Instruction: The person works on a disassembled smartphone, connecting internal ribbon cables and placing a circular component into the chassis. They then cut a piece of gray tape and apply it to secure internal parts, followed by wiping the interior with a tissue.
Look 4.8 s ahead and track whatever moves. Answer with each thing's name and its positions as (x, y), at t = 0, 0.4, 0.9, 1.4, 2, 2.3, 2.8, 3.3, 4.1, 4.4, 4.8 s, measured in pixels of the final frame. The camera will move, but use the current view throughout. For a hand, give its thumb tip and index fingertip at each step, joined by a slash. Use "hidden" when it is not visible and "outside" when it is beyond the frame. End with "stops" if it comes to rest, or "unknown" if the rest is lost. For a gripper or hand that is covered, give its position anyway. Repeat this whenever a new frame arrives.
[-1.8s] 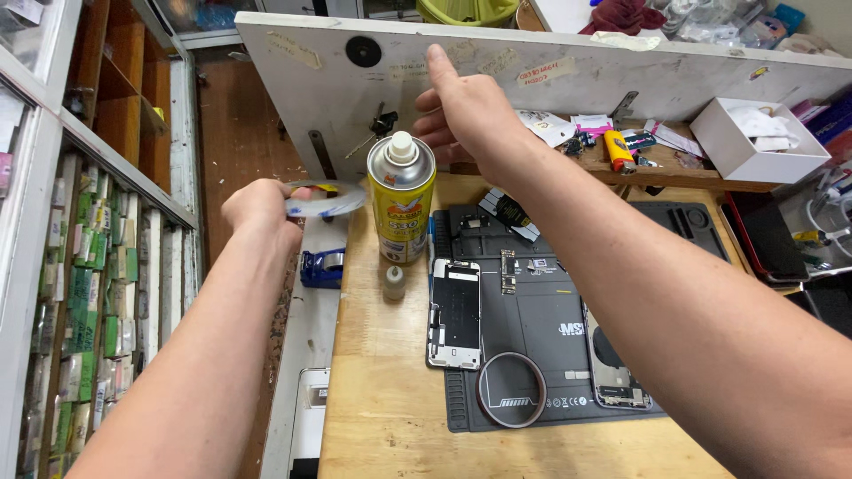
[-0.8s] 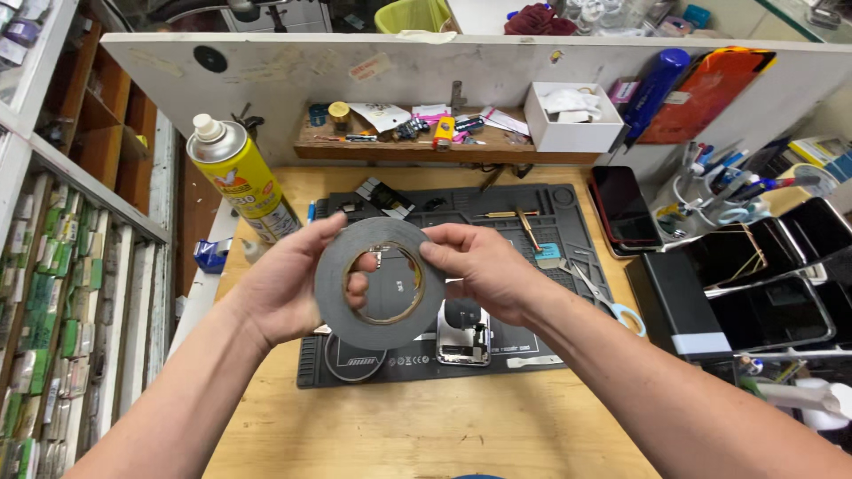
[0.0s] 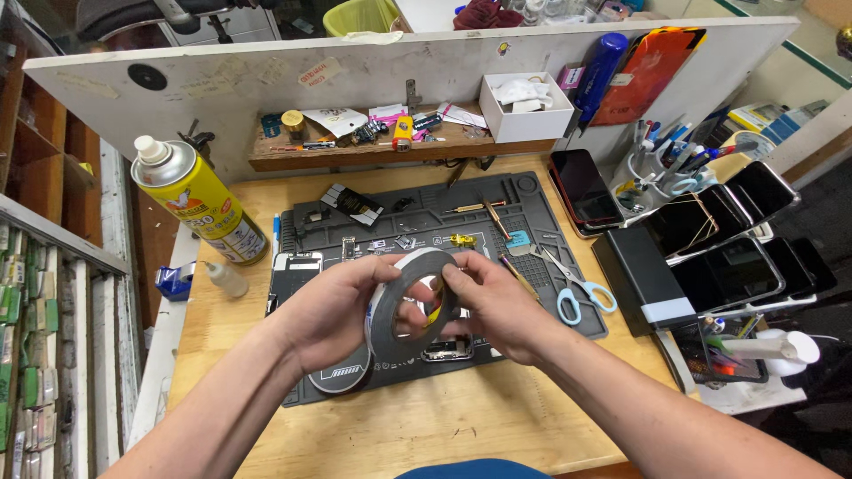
gray tape roll: (411, 303) (400, 313) (391, 273) (401, 262) (405, 268) (406, 269) (398, 270) (397, 272) (409, 254) (414, 252) (426, 253)
left hand: (394, 273)/(425, 268) (387, 283)/(413, 285) (391, 212)/(376, 209) (415, 241)/(420, 208) (431, 252)/(437, 220) (438, 250)/(438, 221) (433, 255)/(435, 220) (429, 260)/(430, 220) (449, 244)/(445, 213) (445, 232)/(454, 212) (457, 222)/(460, 224)
right hand: (446, 270)/(434, 271) (427, 280)/(414, 265) (417, 249)/(418, 248) (432, 224)/(427, 199) (434, 240)/(423, 215) (434, 240)/(424, 214) (432, 242)/(424, 212) (430, 242)/(422, 212) (444, 221)/(432, 196) (452, 216)/(445, 192) (488, 198)/(483, 182)

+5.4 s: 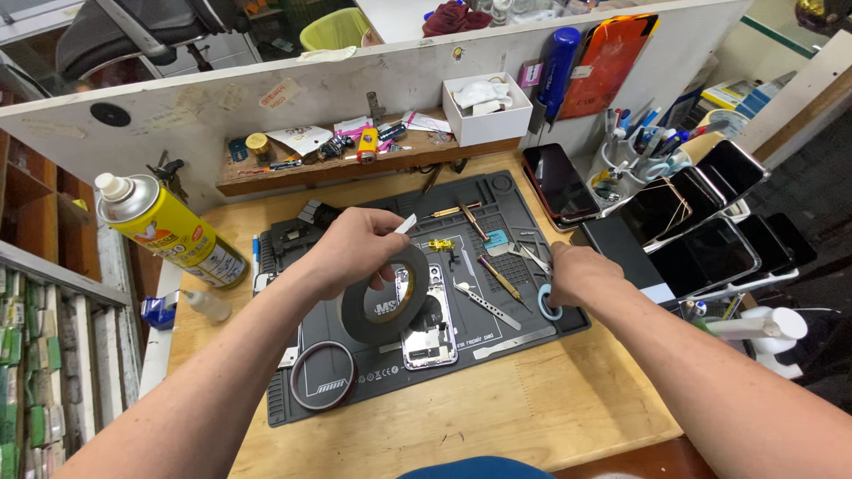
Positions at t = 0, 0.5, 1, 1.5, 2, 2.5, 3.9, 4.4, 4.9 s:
gray tape roll: (383, 291) (351, 313) (342, 334) (356, 332) (357, 332) (358, 333) (349, 298) (222, 112) (166, 161)
scissors with light blue handles: (547, 282) (470, 264) (438, 285) (401, 290) (401, 287) (403, 288) (415, 253) (329, 198) (280, 237)
small cut piece of tape: hidden hidden hidden hidden hidden hidden (402, 221) (327, 148) (271, 204)
left hand: (405, 241)/(413, 240) (375, 260)/(385, 258) (373, 280)/(385, 279) (383, 279)/(391, 279) (385, 278)/(392, 281) (385, 279)/(392, 281) (372, 245)/(365, 263) (155, 105)/(172, 92) (150, 189)/(147, 178)
right hand: (553, 306)/(560, 267) (468, 263)/(465, 264) (454, 271)/(443, 290) (418, 285)/(411, 295) (410, 289)/(406, 297) (410, 296)/(407, 297) (432, 274)/(430, 244) (358, 218)/(362, 179) (312, 254)/(307, 220)

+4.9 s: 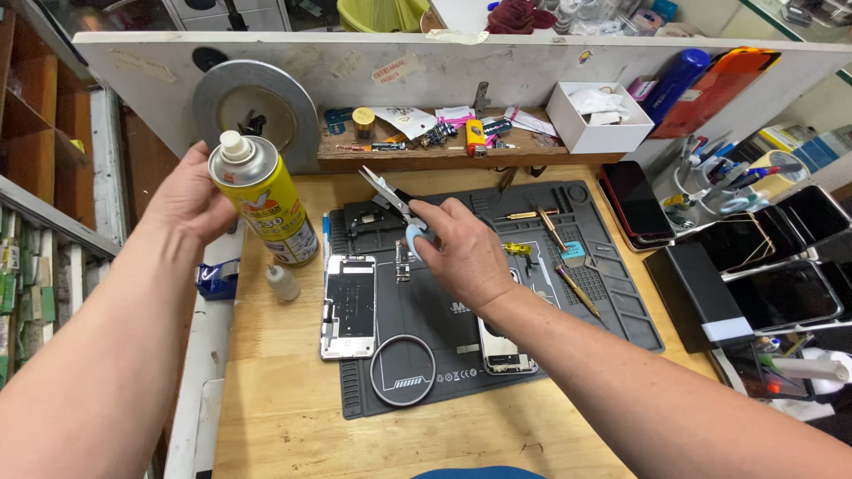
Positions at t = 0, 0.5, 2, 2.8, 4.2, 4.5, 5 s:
gray tape roll: (256, 117) (257, 139) stops
scissors with light blue handles: (410, 222) (416, 241) (584, 287) (631, 299) stops
metal tweezers: hidden hidden (560, 310) (543, 303) hidden hidden hidden
small cut piece of tape: (379, 182) (380, 206) (508, 247) (494, 262) (526, 269) (523, 294) (523, 291)
left hand: (235, 145)/(229, 132) (235, 173)/(231, 172) (498, 247)/(497, 246) (493, 262)/(489, 264) (466, 276)/(462, 272) (463, 304)/(458, 304) (467, 321)/(460, 315)
right hand: (415, 241)/(414, 205) (425, 261)/(419, 225) (583, 298)/(588, 279) (551, 311)/(557, 303) (530, 280)/(524, 280) (527, 301)/(521, 304) (526, 296)/(521, 297)

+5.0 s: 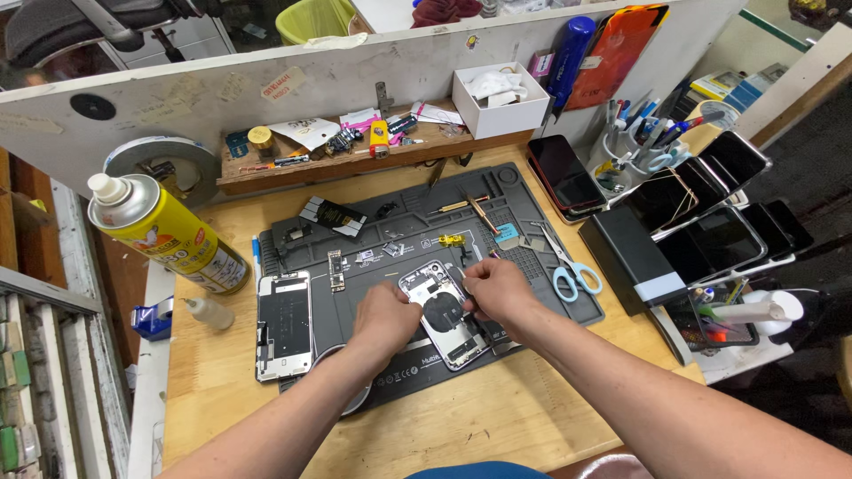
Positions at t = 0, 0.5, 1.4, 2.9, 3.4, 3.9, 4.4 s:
small cut piece of tape: (462, 275) (450, 287) (444, 286) (443, 286) (444, 286) (447, 283) hidden
left hand: (409, 313)/(404, 309) (430, 292)/(424, 280) (428, 280)/(424, 280) (426, 299)/(431, 286) (424, 297)/(431, 287) (423, 303)/(429, 294) (419, 304)/(429, 296)
right hand: (464, 281)/(462, 282) (461, 298)/(461, 301) (454, 295)/(453, 300) (452, 296)/(451, 298) (452, 296)/(450, 299) (458, 293)/(458, 295) (462, 292)/(460, 288)

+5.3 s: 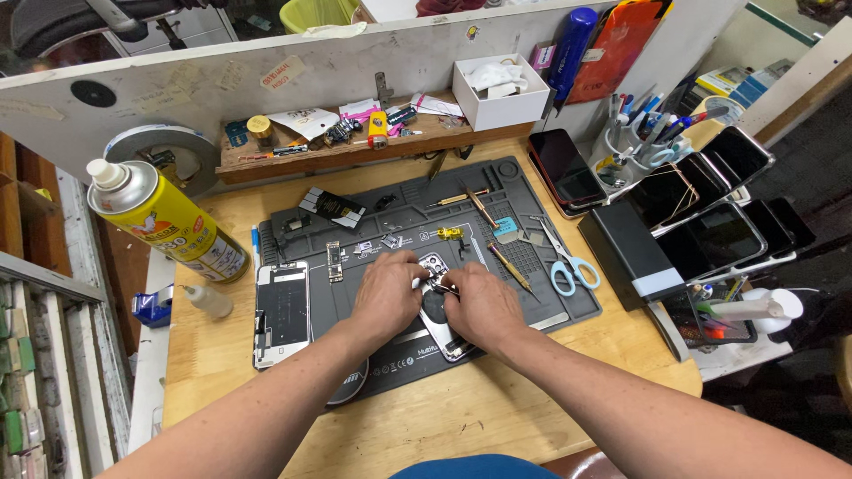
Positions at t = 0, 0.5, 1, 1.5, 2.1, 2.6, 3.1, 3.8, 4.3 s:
open smartphone chassis: (446, 309) (446, 309) (446, 309) (446, 309) (446, 309) (446, 309) (446, 309) (444, 305) (422, 294)
left hand: (416, 291)/(426, 274) (414, 290)/(426, 277) (414, 291)/(426, 278) (415, 291)/(426, 278) (416, 291)/(427, 277) (415, 291)/(426, 277) (417, 292)/(426, 277) (414, 293)/(421, 277) (405, 269)/(397, 252)
right hand: (448, 297)/(447, 287) (444, 298)/(444, 290) (443, 298)/(441, 289) (443, 298)/(441, 289) (447, 299)/(438, 287) (443, 298)/(438, 287) (446, 295)/(441, 285) (467, 283)/(469, 283) (448, 283)/(455, 285)

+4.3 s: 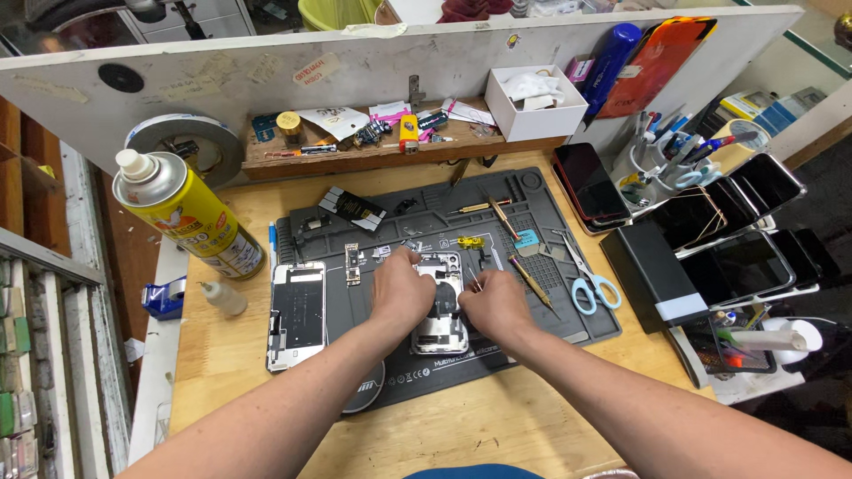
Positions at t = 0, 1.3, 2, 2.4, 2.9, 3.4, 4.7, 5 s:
open smartphone chassis: (438, 305) (434, 287) (421, 285) stops
left hand: (423, 278)/(415, 260) (379, 305)/(373, 304) (405, 290)/(392, 272) (399, 285)/(395, 278) (399, 277)/(395, 276) stops
right hand: (465, 295)/(472, 297) (436, 263)/(430, 254) (434, 283)/(433, 272) (429, 293)/(423, 281) (432, 288)/(422, 276) (429, 283)/(421, 277) stops

